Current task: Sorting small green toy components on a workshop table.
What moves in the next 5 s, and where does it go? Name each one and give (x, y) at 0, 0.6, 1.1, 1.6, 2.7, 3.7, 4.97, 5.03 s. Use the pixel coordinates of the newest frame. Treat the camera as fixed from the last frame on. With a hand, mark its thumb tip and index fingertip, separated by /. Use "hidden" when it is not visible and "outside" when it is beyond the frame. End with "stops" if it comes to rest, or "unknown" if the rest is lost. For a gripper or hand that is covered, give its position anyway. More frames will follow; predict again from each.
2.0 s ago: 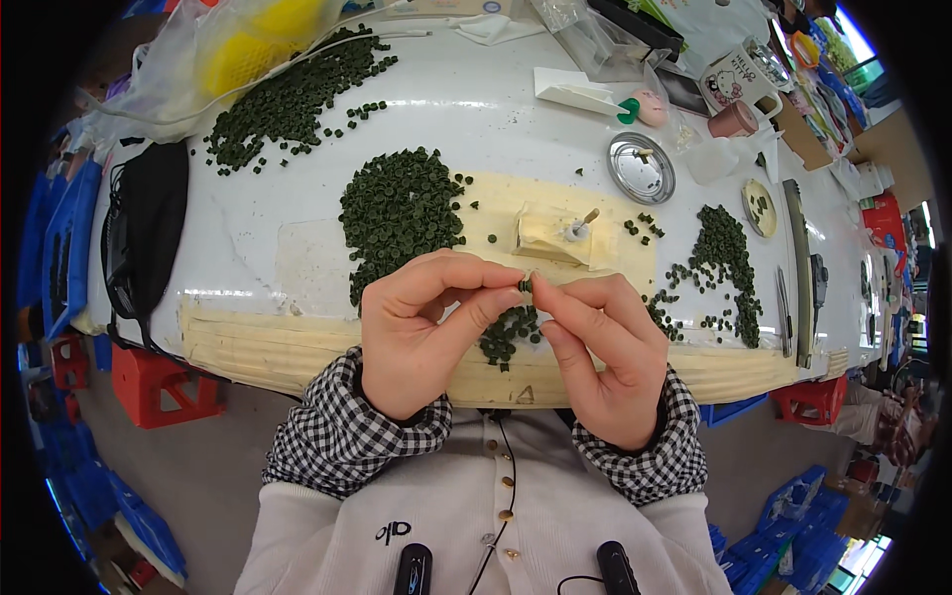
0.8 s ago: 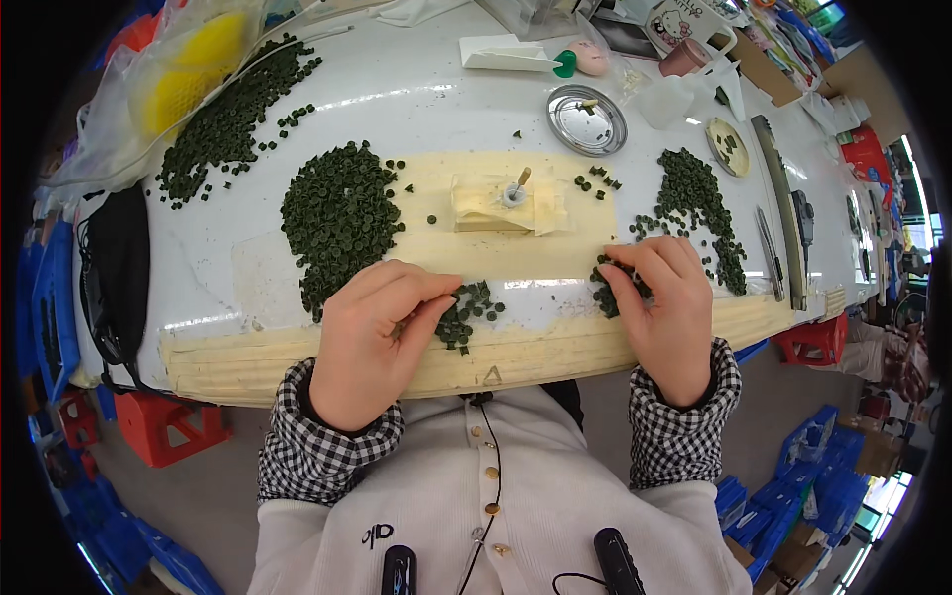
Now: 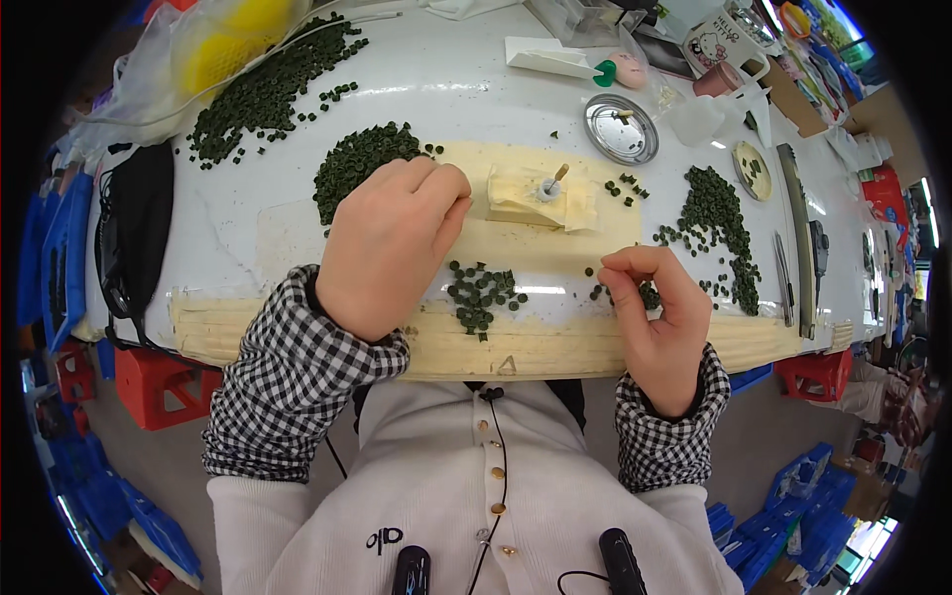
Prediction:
small green toy cone: (490, 237) (512, 266) (513, 265) (519, 271) (516, 269) (507, 260) stops
small green toy cone: hidden hidden (544, 264) (534, 268) (524, 268) (513, 262) hidden hidden
left hand: (454, 204)/(456, 193) (501, 274)/(517, 243) (503, 274)/(513, 253) (502, 283)/(507, 262) (500, 292)/(509, 263) (492, 277)/(493, 243) (493, 282)/(498, 253) (494, 282)/(499, 253)
right hand: (609, 276)/(612, 264) (551, 296)/(546, 266) (544, 282)/(539, 252) (534, 286)/(535, 258) (531, 293)/(527, 262) (524, 299)/(517, 259) unknown

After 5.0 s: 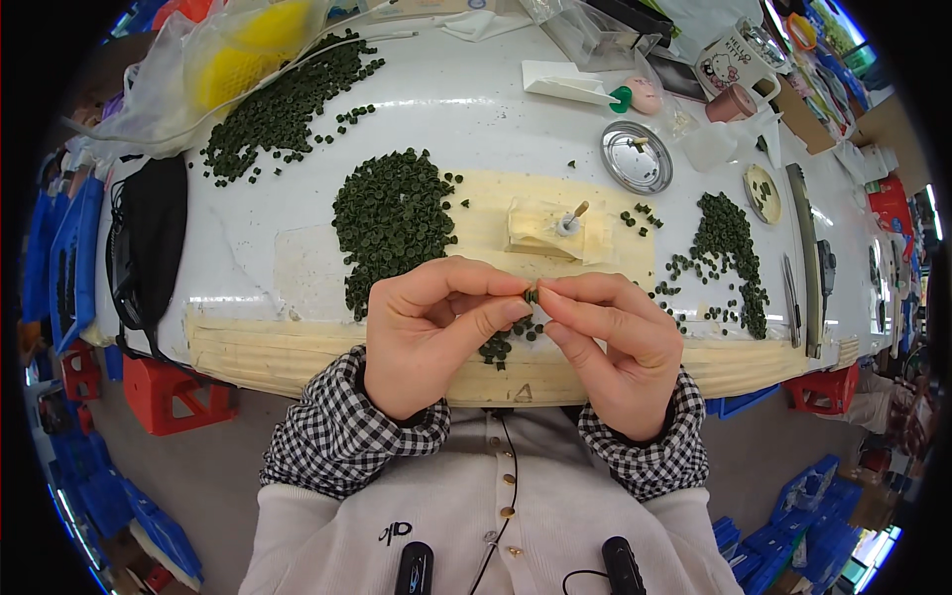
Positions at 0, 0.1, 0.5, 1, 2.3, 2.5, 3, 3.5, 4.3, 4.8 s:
needle applicator with wooden handle: (580, 210) (580, 210) (580, 210) (580, 210) (553, 274) (584, 261) (586, 273) (595, 253) (570, 207) (570, 207)

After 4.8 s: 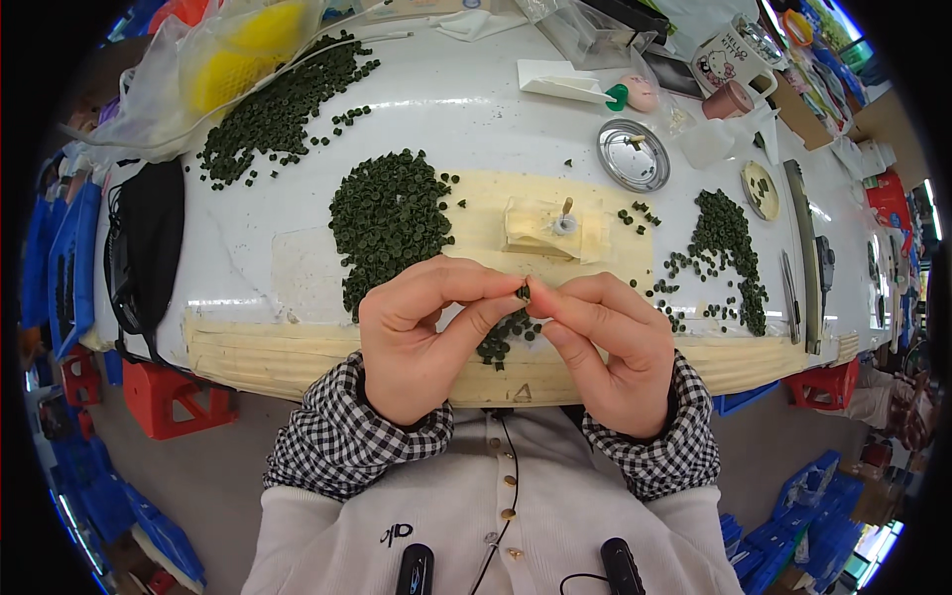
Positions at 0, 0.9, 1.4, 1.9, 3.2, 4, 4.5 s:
small green toy cone: hidden hidden hidden hidden (519, 281) (536, 297) (533, 293)
left hand: (504, 307)/(514, 283) (510, 315)/(515, 293) (503, 313)/(511, 294) (437, 267)/(446, 250) (492, 277)/(524, 264) (518, 313)/(523, 285) (505, 305)/(523, 281)
right hand: (544, 330)/(532, 284) (557, 340)/(534, 294) (602, 306)/(601, 275) (608, 304)/(613, 298) (555, 309)/(554, 279) (547, 307)/(551, 285) (546, 312)/(541, 282)

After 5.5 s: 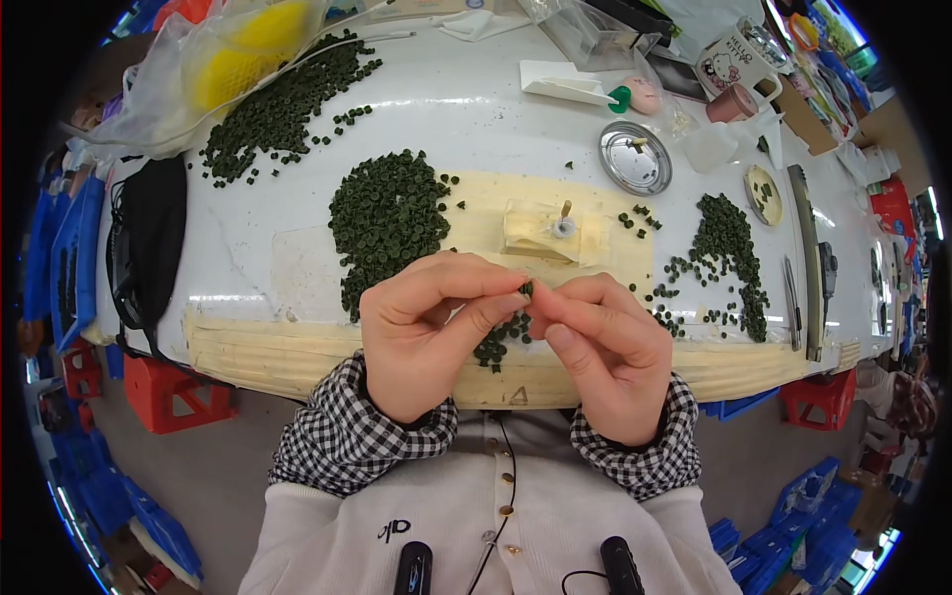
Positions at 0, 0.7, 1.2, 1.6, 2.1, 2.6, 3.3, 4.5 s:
needle applicator with wooden handle: (565, 210) (565, 210) (565, 210) (565, 210) (562, 209) (568, 268) (576, 211) (564, 209)
left hand: (507, 303)/(516, 279) (509, 311)/(519, 283) (509, 313)/(519, 285) (503, 291)/(509, 270) (503, 294)/(509, 267) (509, 304)/(515, 276) (506, 302)/(512, 274) (437, 295)/(449, 275)
right hand: (545, 334)/(533, 289) (551, 333)/(538, 293) (552, 335)/(533, 297) (591, 217)/(593, 197) (580, 218)/(583, 202) (591, 261)/(576, 248) (594, 208)/(600, 201) (646, 289)/(651, 282)

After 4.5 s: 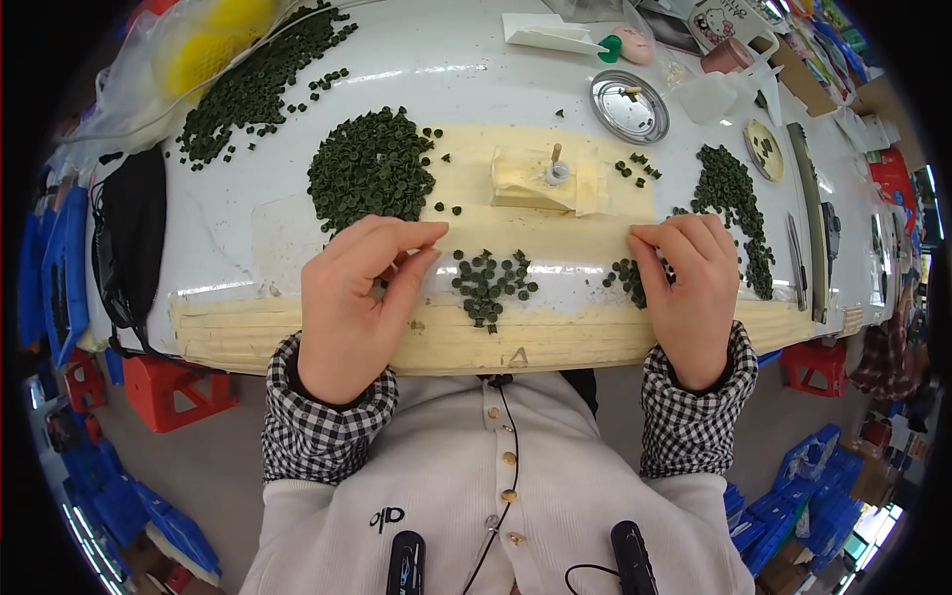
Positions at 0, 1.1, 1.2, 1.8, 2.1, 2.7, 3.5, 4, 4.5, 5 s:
small green toy cone: hidden (556, 259) (553, 258) (541, 259) (536, 267) (528, 261) (527, 261) (527, 264) (526, 256) (518, 251)
left hand: (422, 256)/(434, 233) (509, 284)/(521, 252) (509, 287)/(520, 252) (507, 288)/(516, 261) (511, 289)/(521, 263) (500, 283)/(509, 256) (504, 282)/(511, 253) (499, 283)/(508, 259) (502, 277)/(507, 251) (493, 273)/(497, 243)
right hand: (647, 241)/(652, 233) (557, 277)/(554, 248) (552, 274)/(552, 248) (547, 270)/(554, 251) (541, 276)/(546, 261) (536, 297)/(532, 262) (541, 296)/(535, 255) (538, 298)/(529, 257) (540, 296)/(529, 254) (560, 160)/(570, 141)

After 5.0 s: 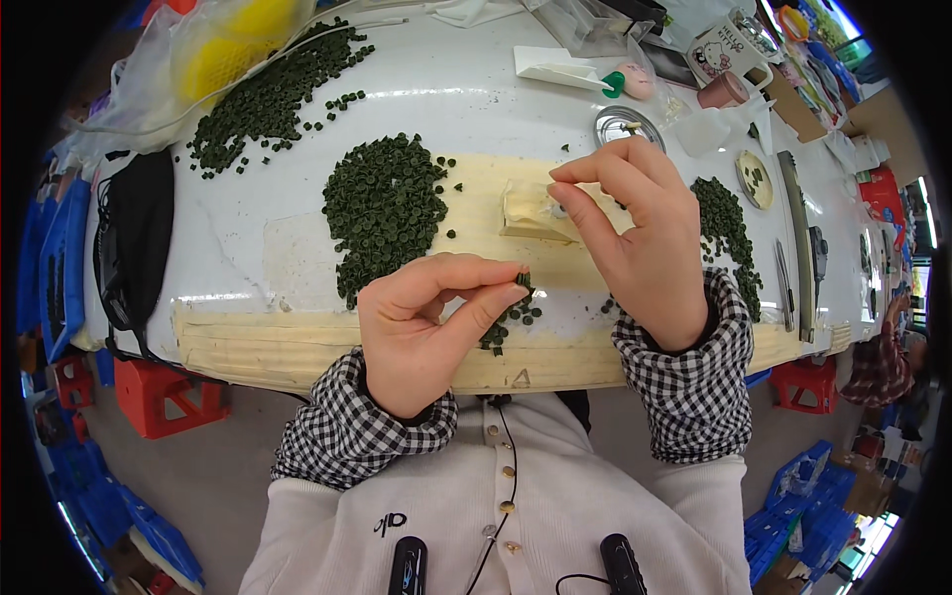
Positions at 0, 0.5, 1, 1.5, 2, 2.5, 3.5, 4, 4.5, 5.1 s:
needle applicator with wooden handle: (558, 187) (574, 265) (567, 261) (560, 193) stops
left hand: (503, 298)/(508, 270) (504, 298)/(509, 271) (506, 298)/(508, 273) (501, 299)/(503, 268) (500, 300)/(509, 274) (510, 305)/(518, 281) stops
right hand: (568, 195)/(578, 177) (584, 246)/(589, 228) (590, 236)/(591, 223) (581, 212)/(591, 193) (542, 321)/(531, 275) (554, 321)/(536, 281) (556, 324)/(539, 288) (556, 325)/(536, 288) (551, 333)/(537, 288) (550, 330)/(541, 285)

